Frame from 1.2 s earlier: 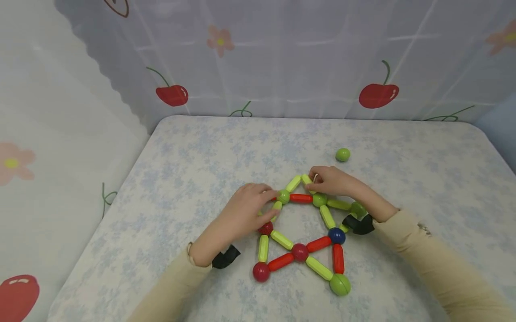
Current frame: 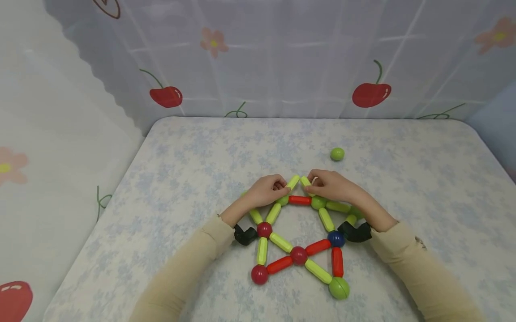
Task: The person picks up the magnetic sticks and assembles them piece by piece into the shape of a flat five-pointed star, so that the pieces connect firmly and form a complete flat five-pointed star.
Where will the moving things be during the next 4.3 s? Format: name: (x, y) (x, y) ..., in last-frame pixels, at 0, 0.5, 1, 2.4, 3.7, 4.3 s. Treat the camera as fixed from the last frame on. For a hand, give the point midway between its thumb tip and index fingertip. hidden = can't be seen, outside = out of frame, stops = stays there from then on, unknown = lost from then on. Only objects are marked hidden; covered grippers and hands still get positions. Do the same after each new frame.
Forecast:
green magnetic ball: (337, 154) (337, 154) (337, 154) (298, 173) stops
right hand: (309, 189) (309, 188) (334, 149) (315, 190) unknown

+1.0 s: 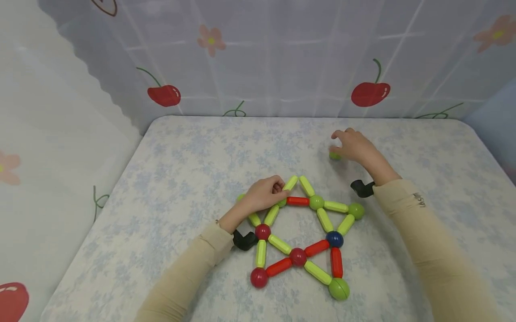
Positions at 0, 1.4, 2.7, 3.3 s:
green magnetic ball: (335, 154) (297, 172) stops
right hand: (332, 149) (313, 189) unknown

